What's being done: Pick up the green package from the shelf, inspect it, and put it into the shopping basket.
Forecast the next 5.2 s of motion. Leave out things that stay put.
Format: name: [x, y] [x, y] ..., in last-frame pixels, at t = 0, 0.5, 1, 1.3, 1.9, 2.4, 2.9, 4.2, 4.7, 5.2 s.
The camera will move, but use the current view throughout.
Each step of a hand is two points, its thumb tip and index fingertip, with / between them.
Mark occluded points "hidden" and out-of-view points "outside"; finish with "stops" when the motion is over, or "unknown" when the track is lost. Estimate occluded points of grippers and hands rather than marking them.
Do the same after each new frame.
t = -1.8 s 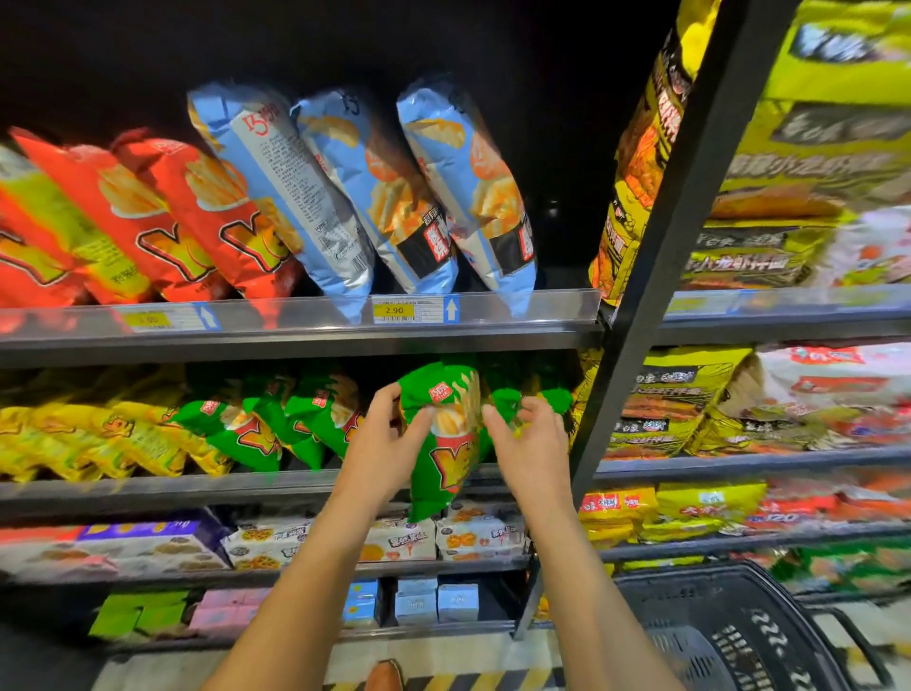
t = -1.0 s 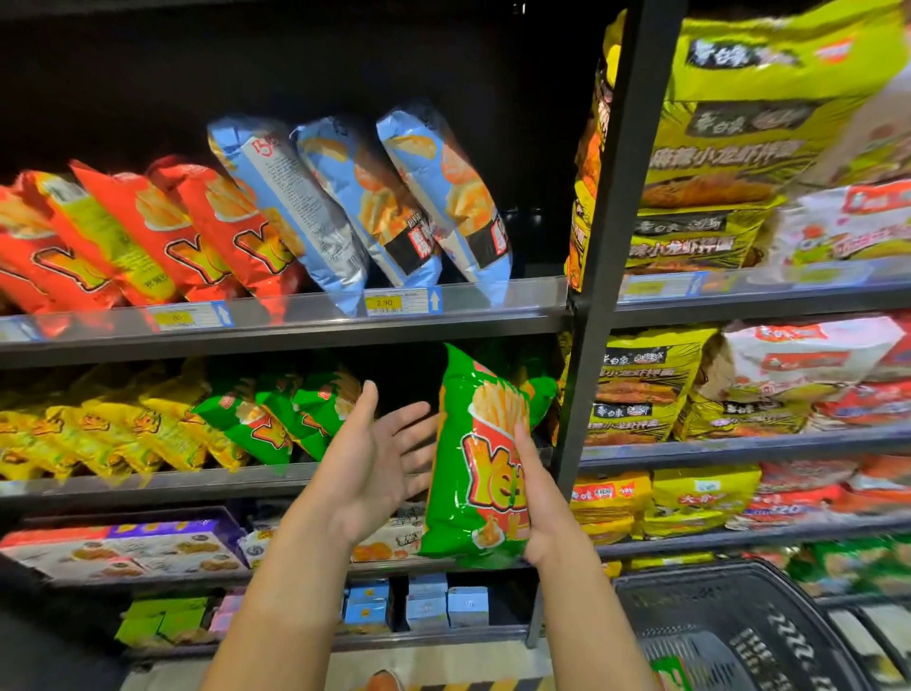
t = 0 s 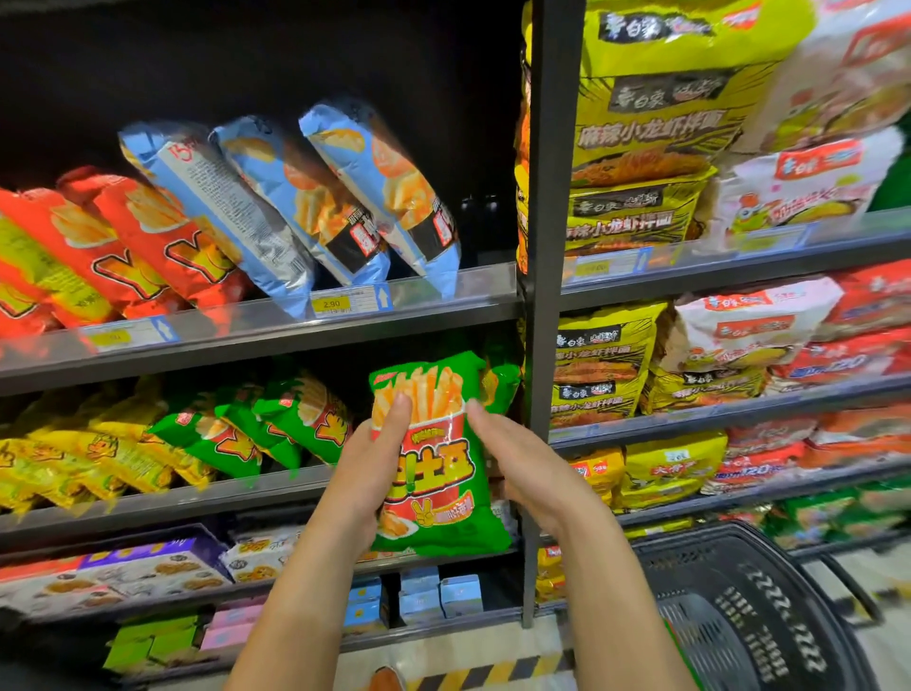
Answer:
green snack bag with fries picture: [431, 459] [447, 430] [445, 458] [446, 463] [463, 446] [414, 443] [444, 441] [455, 444] [436, 444] [401, 451]
left hand: [413, 394]/[427, 417] [443, 486]/[426, 413] [424, 399]/[429, 423] [428, 399]/[436, 437] [431, 422]/[426, 399] [435, 437]/[412, 423] [430, 441]/[435, 421] [437, 418]/[444, 412] [416, 430]/[434, 428] [398, 475]/[384, 440]
right hand: [458, 401]/[441, 416] [475, 468]/[480, 413] [460, 412]/[448, 435] [467, 408]/[447, 441] [460, 414]/[472, 409] [457, 418]/[452, 396] [466, 418]/[453, 411] [471, 423]/[468, 411] [453, 414]/[451, 410] [428, 464]/[431, 423]

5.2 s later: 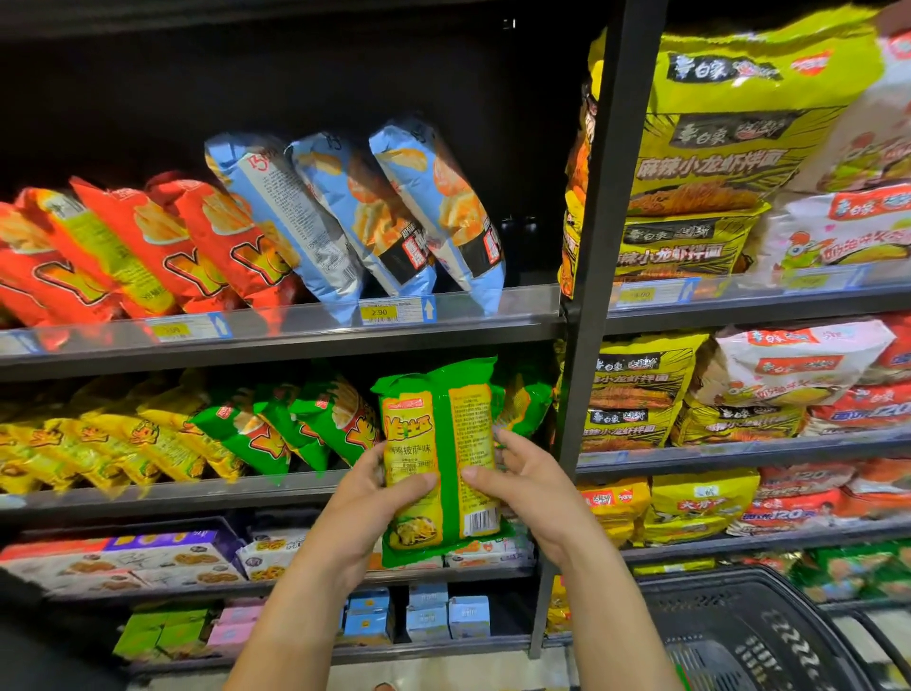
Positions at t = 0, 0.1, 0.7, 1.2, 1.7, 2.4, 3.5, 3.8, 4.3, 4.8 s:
green snack bag with fries picture: [438, 460] [425, 459] [388, 414] [395, 397] [387, 411] [390, 410] [400, 425] stops
green snack bag with fries picture: [497, 396] [497, 396] [497, 396] [472, 405] [468, 403] [477, 411] [526, 490] [516, 492] [481, 491] [493, 483]
left hand: [435, 484]/[420, 449] [424, 486]/[413, 458] [413, 427]/[372, 421] [421, 403]/[382, 410] [416, 420]/[373, 436] [402, 418]/[350, 435] [423, 415]/[467, 436] [454, 413]/[491, 435] [448, 426]/[484, 452] [482, 464]/[470, 431]
right hand: [465, 476]/[468, 435] [454, 472]/[470, 430] [456, 410]/[507, 393] [463, 392]/[507, 397] [471, 394]/[488, 405] [484, 395]/[500, 393] [563, 447]/[528, 453] [546, 446]/[520, 448] [577, 422]/[514, 438] [511, 505]/[515, 452]

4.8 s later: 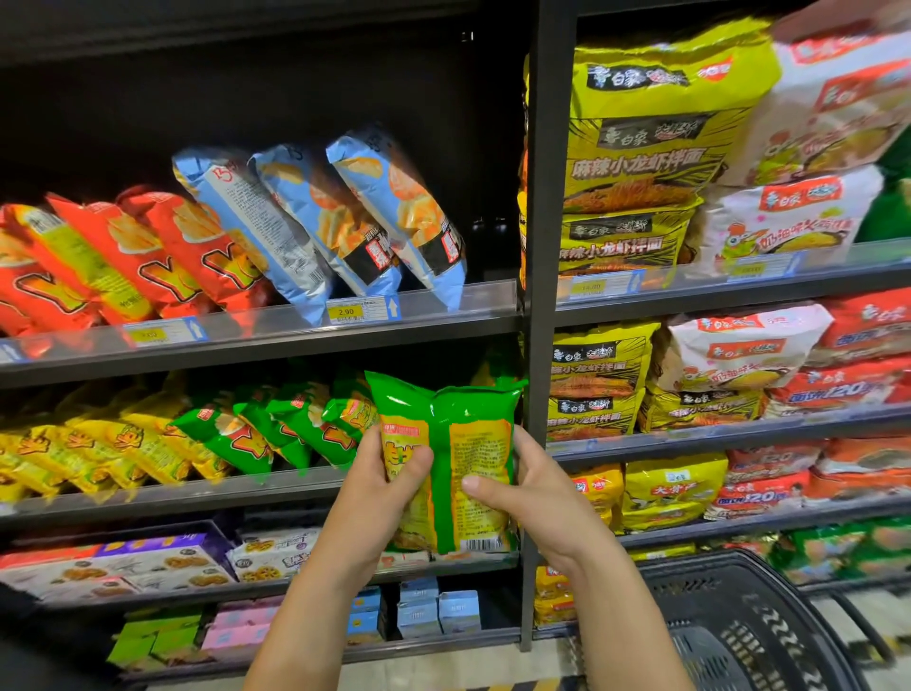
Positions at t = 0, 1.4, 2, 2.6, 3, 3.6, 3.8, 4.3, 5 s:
green snack bag with fries picture: [447, 464] [471, 459] [436, 457] [452, 441] [453, 462] [437, 452] [426, 450] [396, 427] [410, 392]
green snack bag with fries picture: [498, 369] [498, 369] [498, 369] [498, 369] [498, 369] [498, 369] [498, 369] [498, 369] [486, 395]
left hand: [433, 446]/[426, 418] [440, 441]/[435, 424] [438, 444]/[421, 429] [440, 456]/[413, 415] [426, 447]/[435, 439] [422, 455]/[416, 431] [417, 467]/[406, 432] [401, 443]/[383, 418] [429, 395]/[393, 396]
right hand: [463, 484]/[469, 436] [458, 440]/[475, 424] [484, 431]/[487, 411] [481, 462]/[482, 425] [481, 447]/[483, 439] [453, 444]/[464, 418] [444, 453]/[453, 424] [441, 416]/[469, 404] [469, 397]/[509, 406]

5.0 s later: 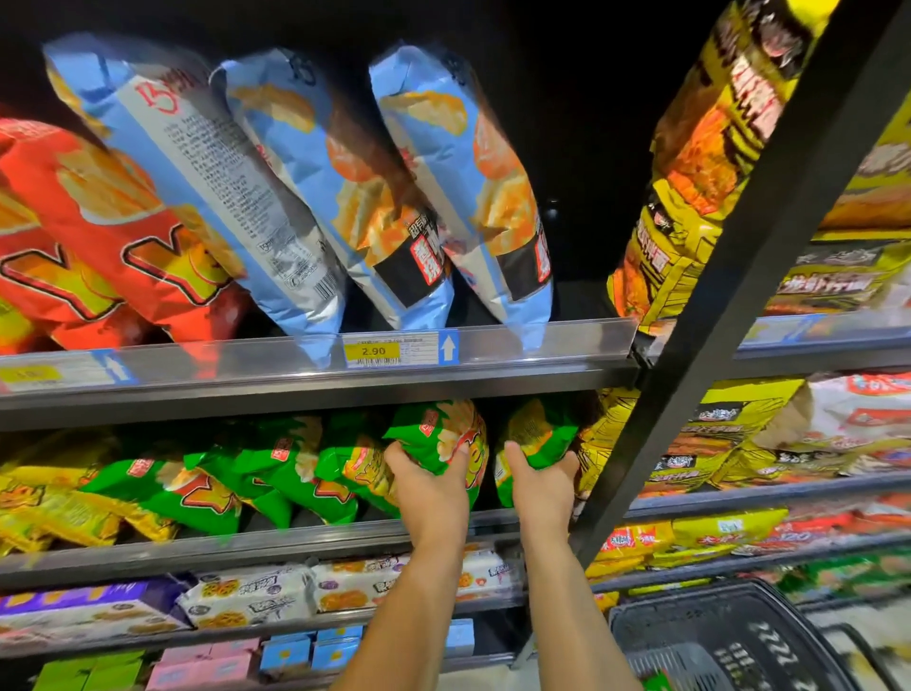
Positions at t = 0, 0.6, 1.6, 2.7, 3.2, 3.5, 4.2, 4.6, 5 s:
green snack bag with fries picture: [441, 442] [432, 447] [445, 490] stops
green snack bag with fries picture: [535, 442] [526, 440] [562, 602] [642, 660] [603, 658] outside [688, 662] outside [659, 689]
left hand: [465, 444]/[414, 439] [464, 458]/[408, 469] [535, 614]/[472, 514] [485, 544]/[541, 544] [536, 573]/[574, 578] [594, 606]/[571, 556] outside/[593, 565] [638, 612]/[552, 543] [614, 611]/[566, 552]
right hand: [515, 444]/[559, 452] [519, 446]/[547, 443] [587, 604]/[572, 576] [686, 619]/[619, 586] [789, 593]/[625, 581] outside/[635, 622] outside/[687, 596] [693, 614]/[648, 641] [680, 620]/[625, 582]

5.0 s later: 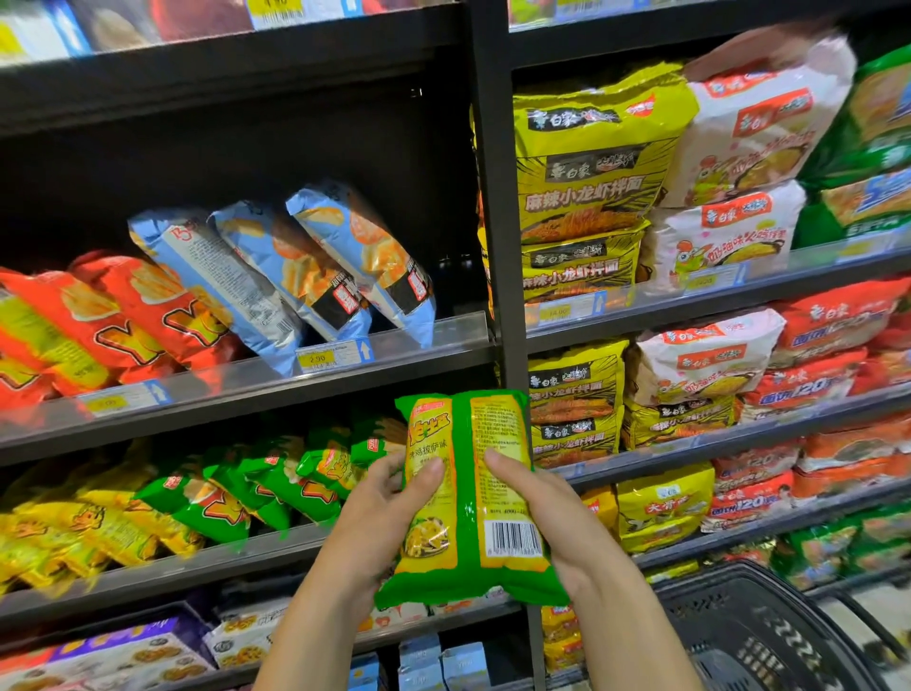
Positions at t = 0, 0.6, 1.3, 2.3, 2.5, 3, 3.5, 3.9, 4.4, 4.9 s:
green snack bag with fries picture: [468, 499] [456, 472] [472, 482] [465, 461] [465, 470] [451, 475] [424, 480] [459, 466] [450, 437] [454, 434]
left hand: [438, 458]/[426, 445] [494, 437]/[471, 423] [463, 467]/[468, 455] [443, 485]/[426, 439] [441, 480]/[428, 444] [420, 480]/[429, 456] [429, 494]/[393, 461] [422, 508]/[413, 467] [374, 443]/[343, 455] [361, 442]/[350, 449]
right hand: [479, 460]/[466, 459] [493, 434]/[482, 417] [491, 460]/[480, 446] [474, 509]/[481, 447] [468, 498]/[484, 450] [453, 470]/[482, 445] [422, 495]/[446, 452] [416, 480]/[453, 457] [418, 451]/[443, 415] [430, 436]/[442, 433]

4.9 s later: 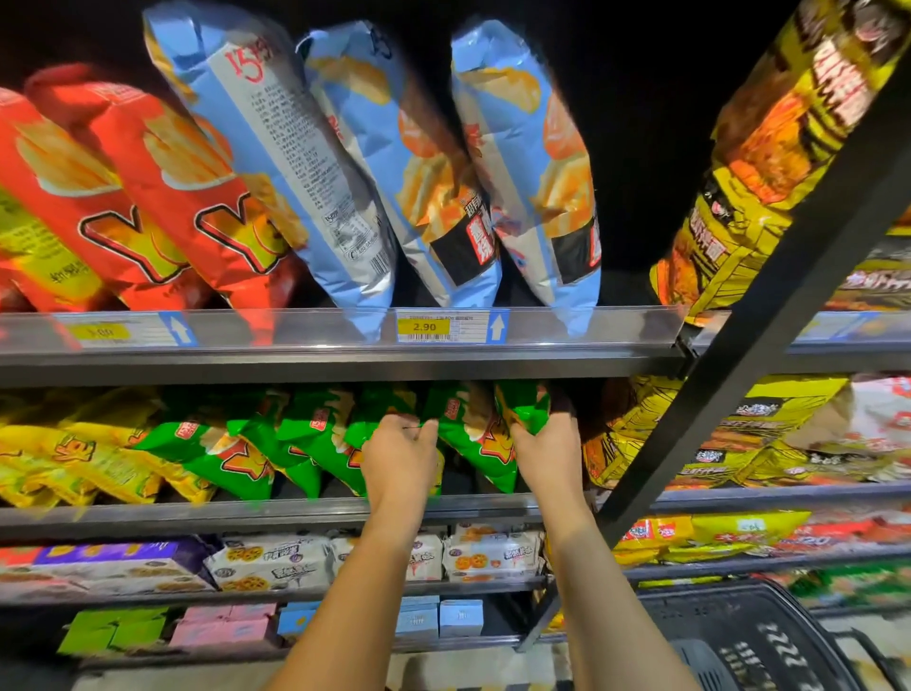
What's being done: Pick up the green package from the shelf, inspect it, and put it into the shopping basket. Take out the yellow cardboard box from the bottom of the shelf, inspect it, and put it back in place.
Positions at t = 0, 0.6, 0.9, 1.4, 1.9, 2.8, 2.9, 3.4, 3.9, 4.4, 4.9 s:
green snack bag with fries picture: [524, 413] [506, 415] [505, 415] [505, 415] [505, 415] hidden hidden hidden hidden hidden hidden
left hand: [431, 419]/[416, 426] [425, 426]/[401, 424] [446, 480]/[407, 459] [560, 626]/[506, 548] outside unknown
right hand: [514, 425]/[527, 424] [497, 460]/[534, 430] [508, 500]/[548, 454] [628, 644]/[667, 555] outside unknown

